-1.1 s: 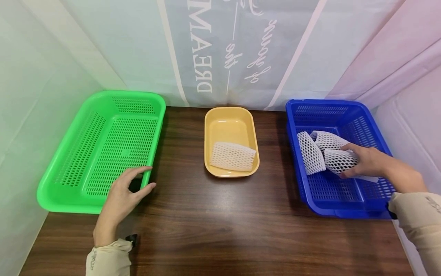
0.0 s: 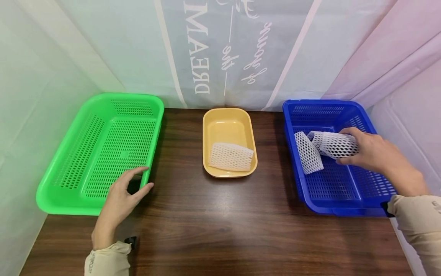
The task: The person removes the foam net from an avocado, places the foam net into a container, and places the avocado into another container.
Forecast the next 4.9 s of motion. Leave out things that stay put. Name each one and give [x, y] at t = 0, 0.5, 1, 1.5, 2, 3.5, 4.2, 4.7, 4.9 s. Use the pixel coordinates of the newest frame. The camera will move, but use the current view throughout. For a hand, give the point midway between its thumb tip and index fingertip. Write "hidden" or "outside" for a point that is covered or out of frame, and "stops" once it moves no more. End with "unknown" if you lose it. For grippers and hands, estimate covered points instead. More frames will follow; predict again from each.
dark green avocado: [340, 146] [332, 143] [318, 147] [309, 150] [294, 158] [248, 195] [240, 202] stops
white foam net: [338, 146] [330, 142] [315, 146] [306, 149] [292, 157] [247, 195] [239, 201] stops
left hand: [151, 178] [150, 178] [152, 179] [155, 178] [161, 179] [192, 188] [202, 193] [213, 201] [217, 203]
right hand: [344, 148] [335, 144] [321, 148] [312, 151] [296, 160] [250, 197] [243, 204] [247, 207] [247, 208]

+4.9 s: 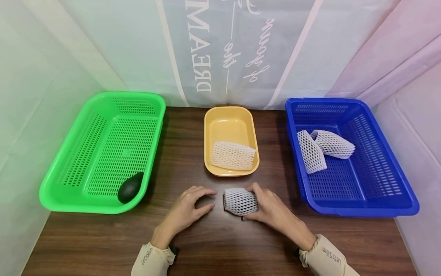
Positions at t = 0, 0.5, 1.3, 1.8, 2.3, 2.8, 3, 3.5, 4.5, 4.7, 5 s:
dark green avocado: [242, 202] [242, 202] [241, 202] [238, 203] [235, 203] [233, 203] [231, 203] [229, 203] [219, 199] [216, 197] [210, 194]
white foam net: [242, 201] [242, 202] [244, 201] [243, 203] [242, 202] [241, 202] [240, 202] [240, 202] [243, 199] [245, 196] [247, 191]
left hand: [218, 202] [225, 204] [232, 203] [232, 203] [232, 204] [232, 205] [232, 205] [230, 206] [222, 202] [218, 200] [212, 197]
right hand: [248, 207] [248, 207] [251, 208] [250, 208] [249, 208] [249, 209] [250, 208] [250, 207] [253, 203] [256, 201] [259, 195]

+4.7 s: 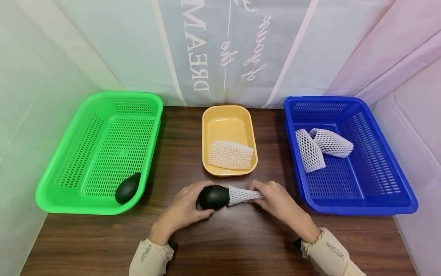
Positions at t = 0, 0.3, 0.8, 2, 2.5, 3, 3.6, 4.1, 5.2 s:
dark green avocado: [214, 197] [208, 194] [199, 189] [173, 177] [163, 172] [151, 170] [132, 168] [124, 169] [116, 170]
white foam net: [244, 195] [245, 190] [247, 182] [245, 154] [244, 144] [239, 140] [233, 134] [231, 133] [229, 135]
left hand: [217, 200] [211, 197] [200, 193] [172, 181] [161, 177] [148, 174] [129, 173] [121, 173] [114, 171]
right hand: [255, 200] [258, 194] [261, 184] [257, 157] [255, 148] [249, 142] [242, 137] [241, 136] [239, 135]

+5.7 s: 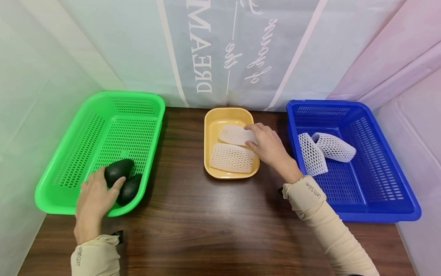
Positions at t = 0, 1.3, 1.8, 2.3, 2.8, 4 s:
left hand: [114, 171] [114, 171] [115, 170] [131, 172] [144, 175] [153, 176]
right hand: [249, 135] [252, 142] [253, 144] [256, 143] [268, 146] [311, 142]

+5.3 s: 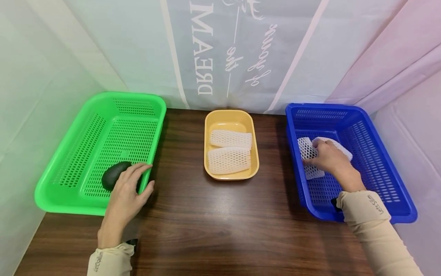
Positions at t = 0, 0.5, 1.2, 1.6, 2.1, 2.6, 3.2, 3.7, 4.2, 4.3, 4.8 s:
dark green avocado: [309, 155] [309, 156] [308, 157] [308, 157] [311, 152] [315, 145] [313, 142] [305, 145] [289, 156] [285, 158] [267, 174]
white foam net: [309, 155] [308, 156] [306, 156] [307, 156] [309, 150] [312, 142] [310, 140] [303, 143] [285, 154] [282, 157] [264, 173]
left hand: [152, 176] [152, 176] [153, 176] [153, 176] [153, 176] [152, 176] [152, 176] [154, 176] [157, 176] [158, 177] [163, 178]
right hand: [313, 154] [312, 157] [312, 157] [312, 157] [315, 152] [322, 147] [319, 144] [312, 147] [294, 158] [291, 161] [272, 176]

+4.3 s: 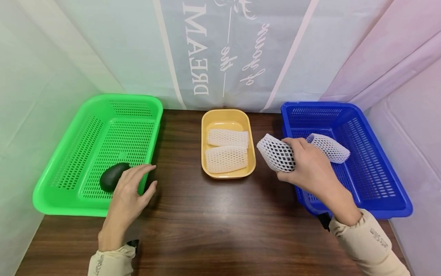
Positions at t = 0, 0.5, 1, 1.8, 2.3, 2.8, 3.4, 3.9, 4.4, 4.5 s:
dark green avocado: [280, 155] [263, 171] [248, 184] [231, 211] [233, 211] [235, 211] [236, 211] [233, 211] [226, 211] [225, 210]
white foam net: [277, 153] [260, 170] [245, 182] [229, 210] [231, 210] [233, 211] [235, 211] [234, 211] stops
left hand: [156, 177] [161, 177] [165, 178] [171, 182] [178, 184] [196, 194] [215, 209] [221, 210] stops
right hand: [286, 158] [269, 173] [255, 185] [238, 213] [238, 214] [243, 216] stops

